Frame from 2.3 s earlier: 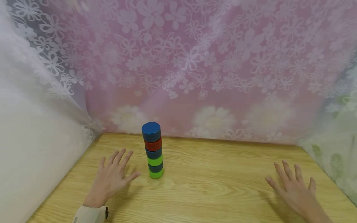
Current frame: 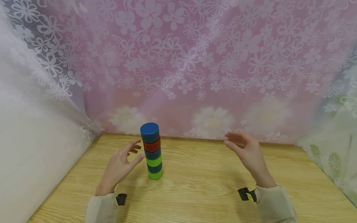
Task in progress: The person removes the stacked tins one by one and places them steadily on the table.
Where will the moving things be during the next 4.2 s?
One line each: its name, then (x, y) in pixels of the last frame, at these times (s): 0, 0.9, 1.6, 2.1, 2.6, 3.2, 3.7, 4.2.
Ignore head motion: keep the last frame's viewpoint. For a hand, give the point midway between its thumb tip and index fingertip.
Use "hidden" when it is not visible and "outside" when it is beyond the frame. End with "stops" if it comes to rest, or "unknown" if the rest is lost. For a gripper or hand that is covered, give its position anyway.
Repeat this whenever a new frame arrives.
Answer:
left hand: (147, 147) (152, 144) (155, 144) stops
right hand: (229, 137) (208, 134) (193, 132) (179, 133) (167, 130) (158, 131) (154, 133) (158, 131)

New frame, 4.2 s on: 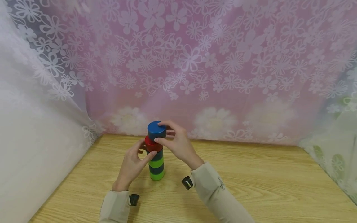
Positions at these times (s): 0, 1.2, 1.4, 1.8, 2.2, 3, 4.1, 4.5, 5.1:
blue round tin: (157, 131) (179, 132) (181, 134) (186, 138) (190, 140) (200, 142) (204, 149) (205, 152) (204, 158)
right hand: (160, 132) (181, 134) (184, 135) (190, 139) (193, 141) (203, 143) (207, 151) (208, 153) (207, 159)

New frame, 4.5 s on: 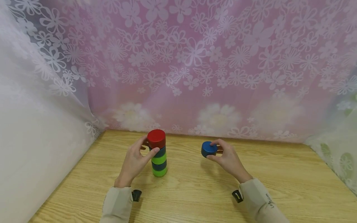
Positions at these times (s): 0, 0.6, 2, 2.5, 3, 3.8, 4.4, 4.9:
blue round tin: (209, 149) (207, 156) (203, 163) stops
right hand: (212, 150) (210, 157) (205, 162) (206, 147) (202, 142) (191, 137) (182, 137) (174, 138)

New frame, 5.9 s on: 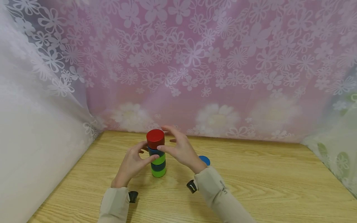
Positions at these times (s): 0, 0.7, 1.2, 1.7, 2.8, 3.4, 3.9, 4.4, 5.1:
red round tin: (156, 139) (155, 139) (160, 137) (166, 136) (178, 138) (184, 140) (189, 142) (193, 143) (200, 147)
right hand: (163, 136) (160, 138) (165, 137) (171, 136) (182, 138) (188, 140) (193, 142) (197, 143) (204, 148)

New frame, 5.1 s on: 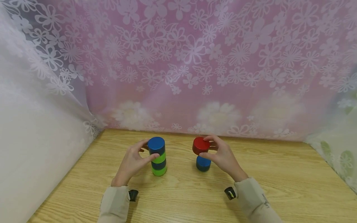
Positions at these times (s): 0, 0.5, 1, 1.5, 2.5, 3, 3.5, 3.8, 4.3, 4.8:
red round tin: (201, 146) (204, 149) (208, 151) (212, 153) (218, 157) (218, 162) stops
right hand: (204, 147) (209, 150) (212, 152) (216, 155) (223, 159) (223, 164) (223, 167) (222, 165) (218, 149) (211, 143)

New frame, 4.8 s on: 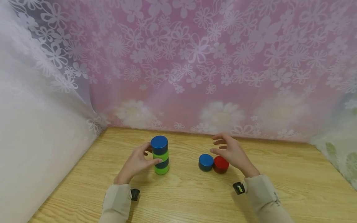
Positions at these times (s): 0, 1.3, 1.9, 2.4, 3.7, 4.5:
blue round tin: (160, 145) (160, 145) (160, 145) (160, 145) (161, 144) (171, 143)
right hand: (215, 143) (190, 142) (178, 144) (170, 144) (165, 144) (175, 142)

